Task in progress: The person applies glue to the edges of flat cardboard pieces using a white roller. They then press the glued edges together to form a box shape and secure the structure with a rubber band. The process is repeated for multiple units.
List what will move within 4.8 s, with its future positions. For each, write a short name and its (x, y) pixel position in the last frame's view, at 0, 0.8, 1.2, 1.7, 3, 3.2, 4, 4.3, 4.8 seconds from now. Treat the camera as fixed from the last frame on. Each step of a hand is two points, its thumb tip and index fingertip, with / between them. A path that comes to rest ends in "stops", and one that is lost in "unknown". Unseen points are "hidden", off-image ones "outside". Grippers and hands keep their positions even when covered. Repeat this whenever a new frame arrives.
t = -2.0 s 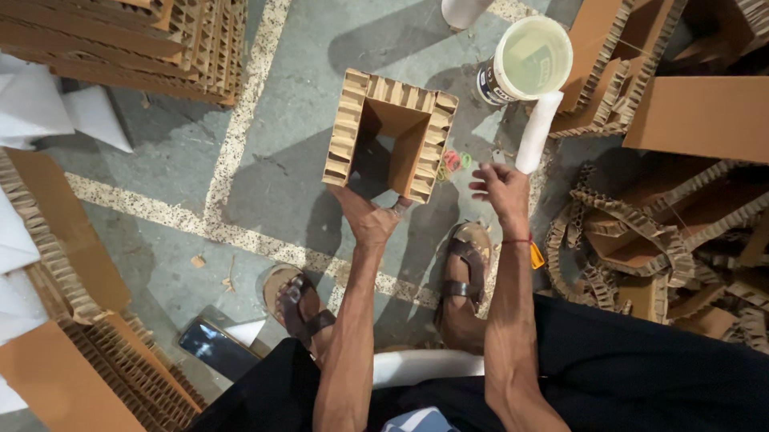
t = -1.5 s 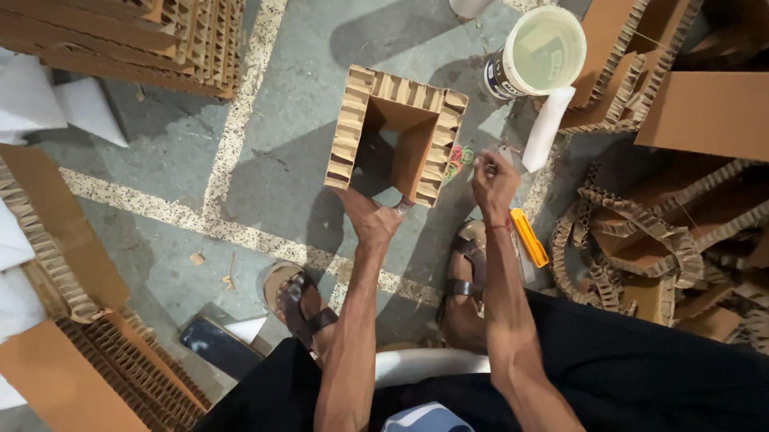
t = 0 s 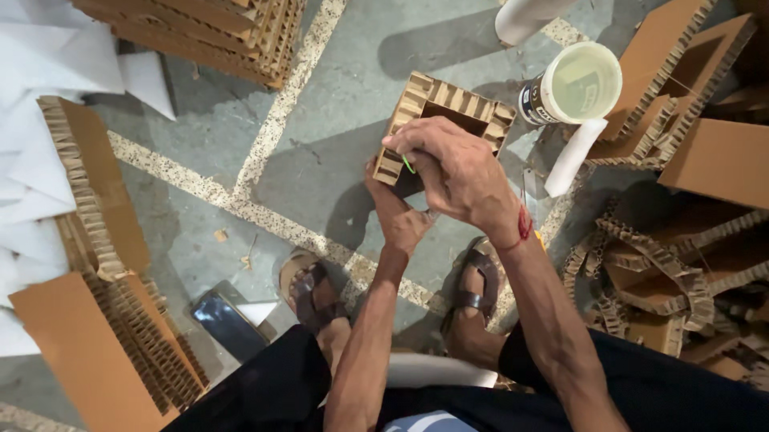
U-shaped honeycomb cardboard channel: (442, 134) (445, 139) (446, 136) (441, 132) (428, 130) (427, 131) (429, 128) (435, 138) (447, 139)
green rubber band: (407, 162) (393, 168) (394, 162) (400, 178) (400, 177) (402, 175) (408, 172) (411, 171) (455, 150)
left hand: (369, 169)/(402, 156) (410, 175)/(388, 160) (390, 168)/(386, 175) (378, 189)/(372, 171) (363, 139)/(400, 72) (370, 120)/(399, 91) (439, 105)/(410, 16) (441, 106)/(418, 18) (448, 101)/(419, 20)
right hand: (411, 157)/(399, 148) (405, 168)/(392, 147) (409, 166)/(406, 161) (432, 155)/(401, 115) (438, 149)/(443, 66) (439, 145)/(443, 73) (428, 125)/(449, 73) (447, 112)/(480, 50) (560, 108)/(529, 80)

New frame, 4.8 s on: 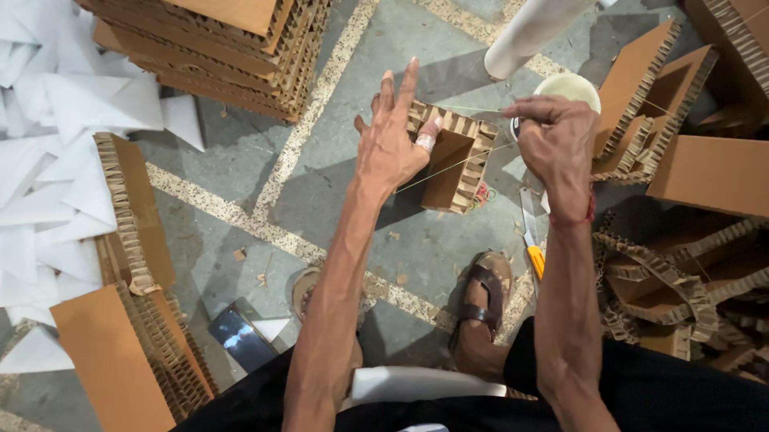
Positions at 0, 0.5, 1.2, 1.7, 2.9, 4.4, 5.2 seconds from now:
U-shaped honeycomb cardboard channel: (442, 156) (445, 153) (451, 153) (451, 153) (451, 157) (434, 170) (434, 170)
green rubber band: (451, 166) (441, 195) (424, 202) (414, 206) hidden hidden hidden
yellow-green rubber band: hidden hidden hidden hidden (501, 200) (479, 206) (422, 183)
left hand: (442, 124)/(413, 58) (438, 120)/(409, 57) (441, 120)/(416, 60) (438, 125)/(415, 62) (438, 124)/(414, 63) (446, 213)/(453, 196) (340, 171)/(369, 93)
right hand: (539, 125)/(510, 103) (486, 199)/(482, 192) (498, 174)/(501, 193) (468, 157)/(457, 155) (504, 208)/(507, 202) (511, 216)/(509, 205) (474, 194)/(494, 113)

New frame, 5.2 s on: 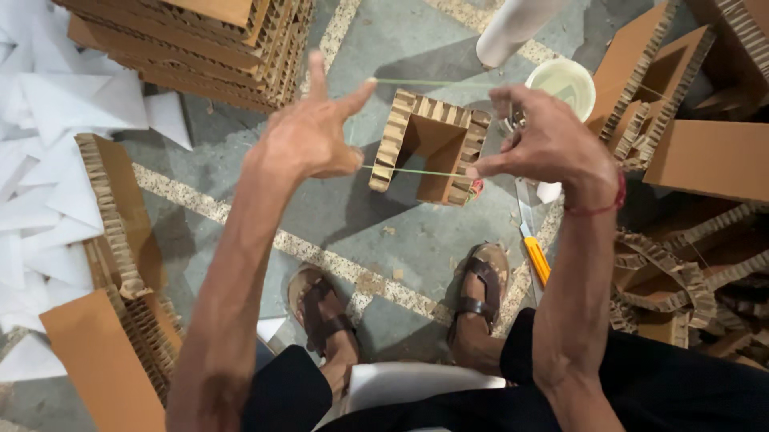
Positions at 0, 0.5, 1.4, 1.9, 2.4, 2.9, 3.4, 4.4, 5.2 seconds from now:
U-shaped honeycomb cardboard channel: (430, 148) (430, 148) (423, 159) (430, 153) (427, 149) (435, 146) (449, 135) (467, 131) (461, 139)
yellow-green rubber band: (423, 170) (424, 188) (405, 179) (414, 190) (407, 187) (412, 183) (439, 181) (428, 192) (410, 199)
left hand: (340, 161)/(367, 80) (361, 179)/(377, 117) (363, 175)/(367, 122) (365, 190)/(369, 125) (358, 180)/(367, 132) (389, 120)/(345, 54) (469, 147)/(423, 46) (468, 151)/(433, 55) (468, 148)/(429, 59)
right hand: (475, 179)/(494, 97) (473, 192)/(484, 140) (449, 192)/(431, 176) (453, 197)/(450, 185) (451, 196)/(442, 184) (457, 189)/(439, 177) (457, 189)/(447, 175) (455, 232)/(445, 193) (375, 254)/(381, 215)

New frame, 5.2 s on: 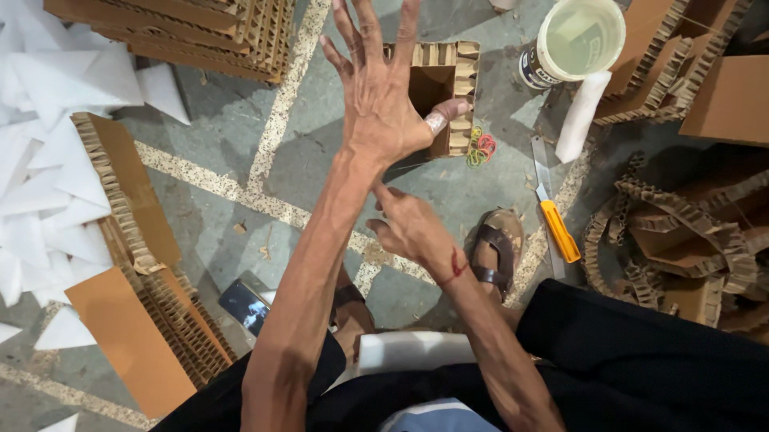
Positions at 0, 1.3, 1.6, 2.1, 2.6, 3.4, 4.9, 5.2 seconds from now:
U-shaped honeycomb cardboard channel: (427, 100) (435, 92) (448, 89) (454, 88) (454, 82) (451, 80) stops
yellow-green rubber band: (408, 166) (417, 157) (449, 143) (415, 159) (416, 159) (419, 155) (417, 157) (426, 154)
left hand: (467, 105)/(407, 1) (470, 106)/outside (474, 109)/outside (479, 109)/outside (481, 105)/outside stops
right hand: (372, 226)/(377, 184) (437, 195)/(448, 159) (479, 149)/(485, 133) (465, 77)/(448, 80) (462, 79)/(452, 80) (466, 80)/(454, 77) (459, 79)/(448, 81) (472, 87)/(464, 69)

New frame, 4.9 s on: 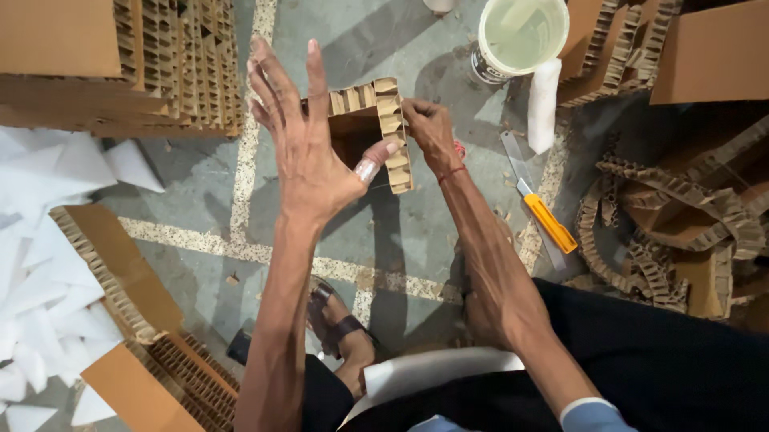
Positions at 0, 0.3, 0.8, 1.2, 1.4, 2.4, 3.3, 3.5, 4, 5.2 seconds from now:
U-shaped honeycomb cardboard channel: (358, 139) (354, 139) (356, 145) (357, 143) (364, 137) (365, 172) (362, 166) (361, 167) (360, 165) (363, 173)
yellow-green rubber band: (379, 186) (380, 187) (376, 194) (368, 197) (370, 193) stops
left hand: (401, 149)/(306, 59) (400, 148)/(306, 57) (402, 149)/(307, 60) (362, 156)/(259, 71) (262, 197)/(265, 143) (319, 146)/(310, 121) (331, 146)/(314, 122) (330, 147)/(314, 123) (325, 175)/(321, 152) (331, 177)/(324, 162)
right hand: (401, 102)/(393, 105) (409, 114)/(399, 96) (413, 115)/(402, 110) (411, 173)/(404, 140) (393, 192)/(393, 162) (396, 126)/(393, 105) (378, 128)/(378, 105) (377, 132)/(371, 108) (398, 170)/(389, 156) (390, 219)/(407, 184)

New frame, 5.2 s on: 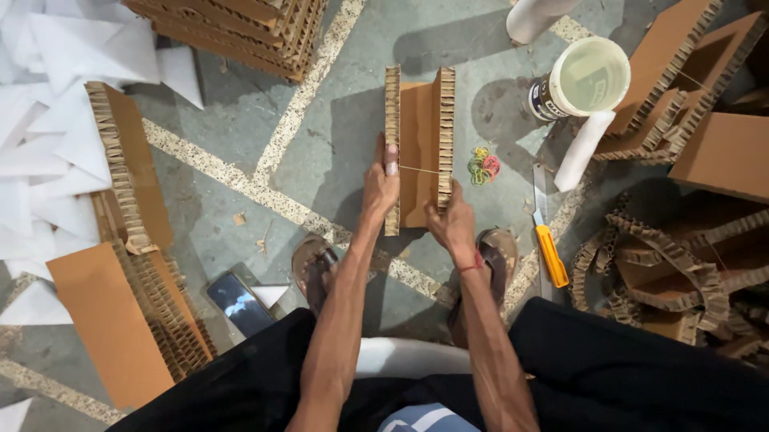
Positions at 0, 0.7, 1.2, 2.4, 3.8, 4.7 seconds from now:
U-shaped honeycomb cardboard channel: (418, 152) (419, 151) (419, 151) (424, 147) (556, 60) hidden
yellow-green rubber band: (418, 169) (419, 167) (418, 165) (424, 163) (588, 110) hidden
left hand: (391, 146)/(380, 132) (395, 146)/(385, 133) (394, 145)/(387, 131) (398, 144)/(388, 132) (309, 104)/(335, 81) (357, 105)/(351, 82)
right hand: (428, 202)/(453, 176) (433, 174)/(450, 156) (423, 180)/(477, 134) (440, 190)/(445, 181) (549, 186)/(545, 172) (691, 151)/(711, 135)

